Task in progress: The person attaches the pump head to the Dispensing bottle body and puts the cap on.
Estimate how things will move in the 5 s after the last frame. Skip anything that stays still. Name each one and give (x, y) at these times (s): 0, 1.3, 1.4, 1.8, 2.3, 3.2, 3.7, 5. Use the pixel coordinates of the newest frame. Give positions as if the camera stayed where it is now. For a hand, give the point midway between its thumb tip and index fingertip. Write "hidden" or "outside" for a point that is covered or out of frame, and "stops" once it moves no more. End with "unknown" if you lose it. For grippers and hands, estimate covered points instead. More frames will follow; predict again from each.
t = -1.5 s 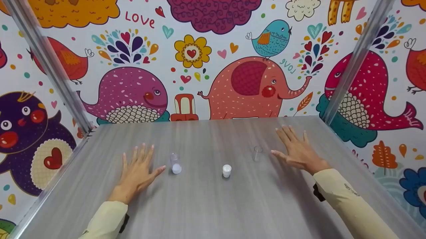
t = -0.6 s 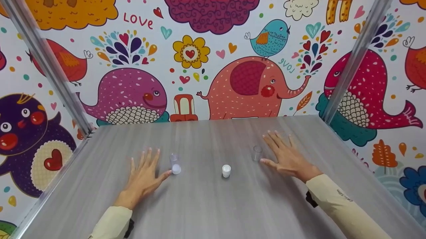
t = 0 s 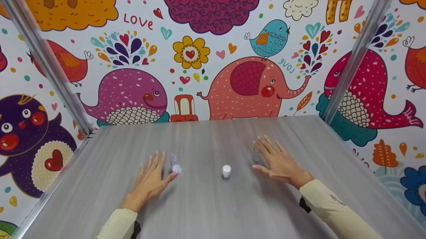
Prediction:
right hand: (253, 158) (235, 168) (233, 169) (230, 171) (227, 173) (225, 174) (224, 175) (223, 171)

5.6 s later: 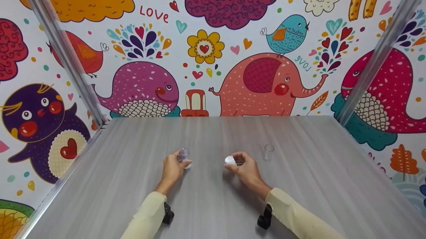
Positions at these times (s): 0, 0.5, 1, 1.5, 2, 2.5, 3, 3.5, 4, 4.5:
white pump head: (230, 161) (229, 158) (225, 157) (220, 155) (213, 154) (207, 151) (202, 149) (195, 147) (193, 145) (188, 143)
right hand: (228, 165) (225, 163) (219, 160) (214, 158) (208, 158) (202, 155) (197, 154) (192, 151) (188, 149) (185, 147)

